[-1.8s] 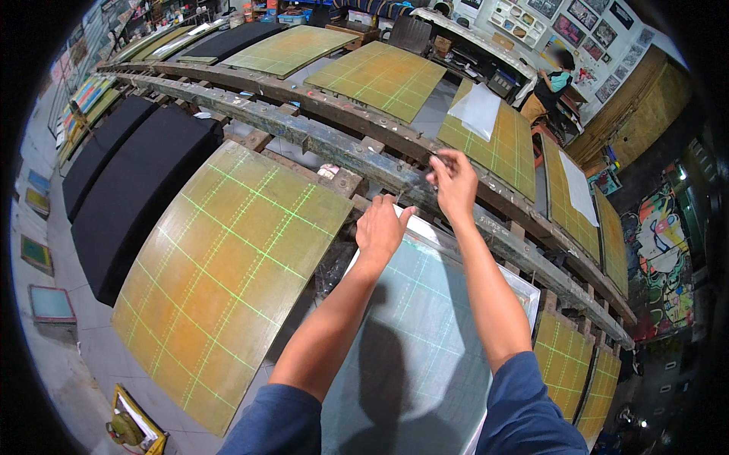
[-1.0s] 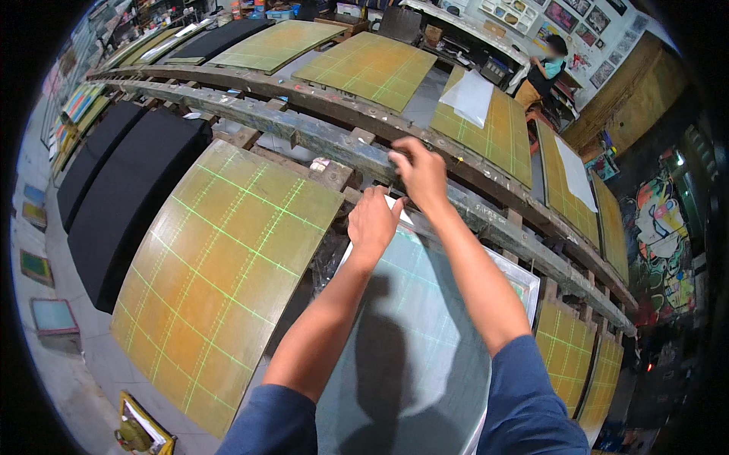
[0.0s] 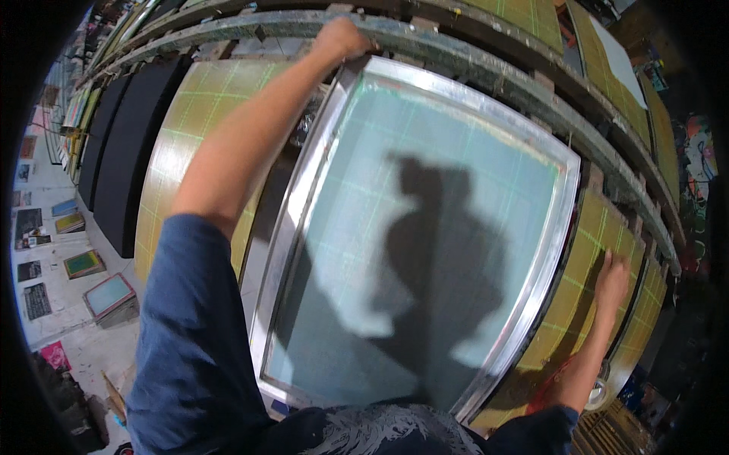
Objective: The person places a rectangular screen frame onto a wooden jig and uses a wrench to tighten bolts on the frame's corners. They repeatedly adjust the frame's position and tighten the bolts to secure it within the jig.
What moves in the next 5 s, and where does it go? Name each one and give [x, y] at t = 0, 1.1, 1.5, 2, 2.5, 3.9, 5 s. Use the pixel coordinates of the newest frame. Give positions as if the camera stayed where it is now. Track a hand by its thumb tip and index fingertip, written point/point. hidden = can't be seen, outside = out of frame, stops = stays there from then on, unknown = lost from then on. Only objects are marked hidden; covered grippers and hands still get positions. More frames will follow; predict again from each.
aluminium screen frame with blue mesh: [416, 227] [422, 271] [427, 261] [426, 238] [422, 241] [428, 244] [430, 243]
small metal wrench: hidden [608, 290] [608, 290] [608, 290] [609, 273] [595, 150] [596, 146]
left hand: [383, 43]/[359, 44] [389, 34]/[380, 41] [388, 30]/[375, 39] [389, 46]/[368, 50] [391, 52]/[361, 50] [407, 58]/[367, 52] [408, 59]/[366, 55]
right hand: [611, 253]/[615, 252] [585, 128]/[575, 133] [577, 130]/[569, 142] [621, 219]/[622, 229] [607, 279]/[611, 275] [608, 156]/[611, 159] [612, 150]/[616, 148]

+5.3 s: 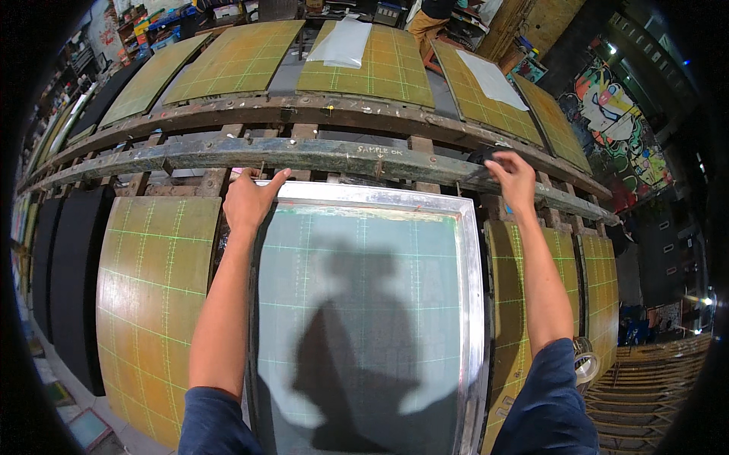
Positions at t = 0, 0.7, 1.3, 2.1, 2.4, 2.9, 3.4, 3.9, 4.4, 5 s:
right hand: [484, 165]/[488, 158] [505, 171]/[507, 166] [487, 167]/[488, 159] [502, 167]/[502, 162] [502, 168]/[501, 164] [499, 173]/[499, 169] [416, 174]/[412, 172] [506, 175]/[505, 171] [504, 174]/[504, 171] [419, 179]/[410, 174]

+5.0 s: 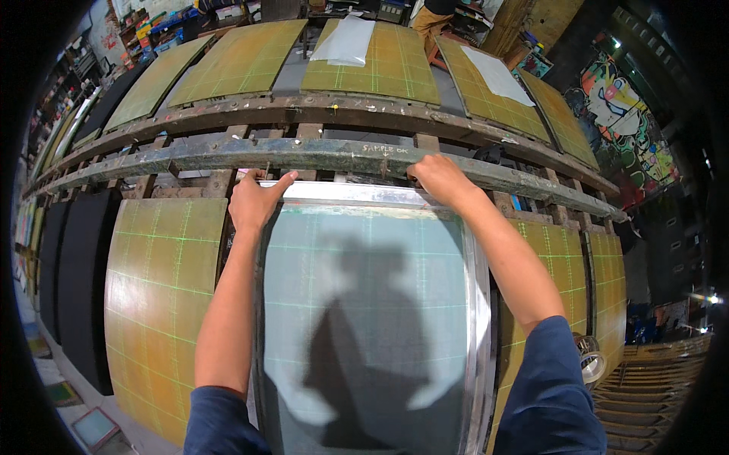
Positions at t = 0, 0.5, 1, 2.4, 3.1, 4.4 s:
small metal wrench: [488, 175] [490, 174] [485, 176] [489, 175] [471, 169] [483, 177]
right hand: [424, 178]/[415, 172] [512, 169]/[511, 163] [507, 173]/[506, 168] [514, 164]/[516, 159] [477, 161]/[479, 156] [505, 168]/[505, 164]

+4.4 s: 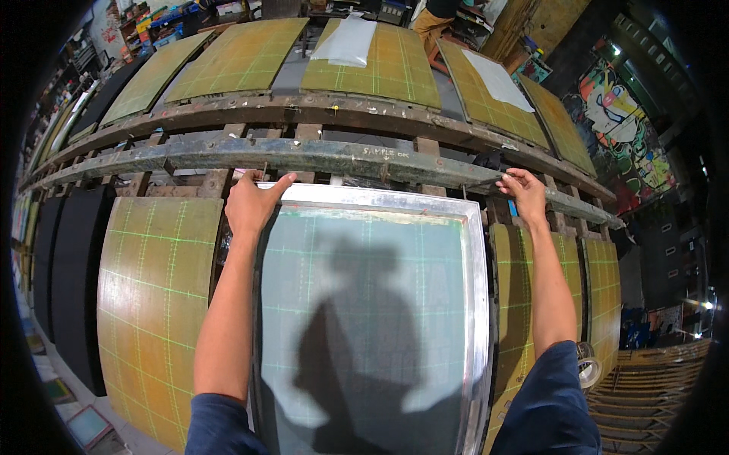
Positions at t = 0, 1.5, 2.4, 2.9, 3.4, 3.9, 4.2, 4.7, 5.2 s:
small metal wrench: [483, 182] [481, 180] [486, 181] [482, 185] [484, 190] [484, 191] [477, 176] [452, 165] [480, 185]
right hand: [505, 174]/[505, 170] [499, 170]/[498, 163] [510, 182]/[509, 177] [503, 188]/[502, 182] [503, 195]/[504, 191] [502, 194]/[503, 190] [493, 168]/[493, 157] [474, 157]/[474, 141] [503, 182]/[504, 179]

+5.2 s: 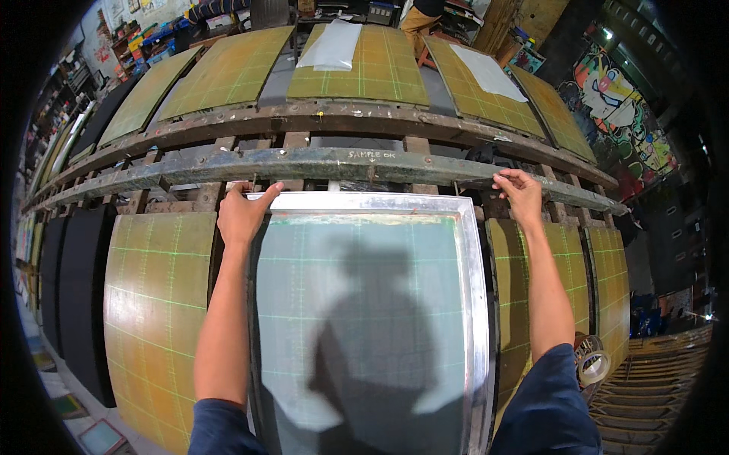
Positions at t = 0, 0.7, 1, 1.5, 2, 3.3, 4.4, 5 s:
small metal wrench: [476, 181] [414, 167] [509, 185] hidden hidden [477, 177] [486, 177] [478, 177]
right hand: [499, 176]/[500, 173] [430, 162]/[426, 147] [534, 171]/[535, 164] [449, 195]/[467, 200] [457, 194]/[465, 202] [496, 170]/[496, 164] [506, 173]/[507, 168] [498, 172]/[500, 167]

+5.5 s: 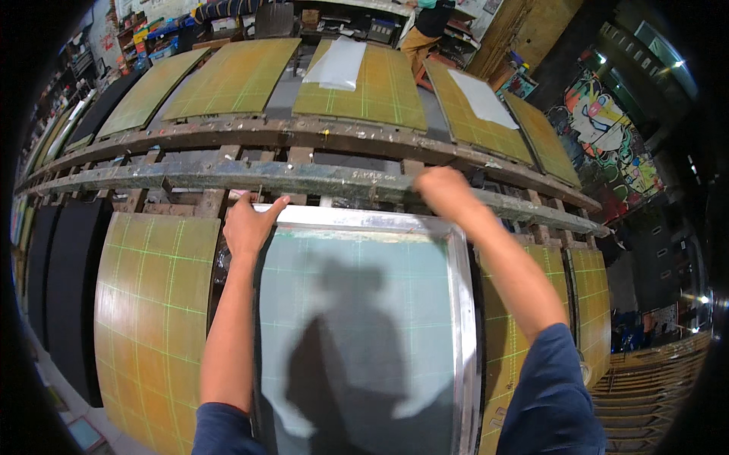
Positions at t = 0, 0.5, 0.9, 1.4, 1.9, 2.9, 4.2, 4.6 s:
small metal wrench: [471, 197] [475, 194] [469, 198] [469, 202] [459, 200] [436, 193] [429, 192] [429, 189]
right hand: [429, 192]/[425, 190] [498, 193]/[500, 188] [490, 195]/[491, 190] [489, 200]/[490, 197] [414, 197]/[408, 188] [444, 184]/[444, 178] [440, 193]/[437, 184] [448, 180]/[448, 170]

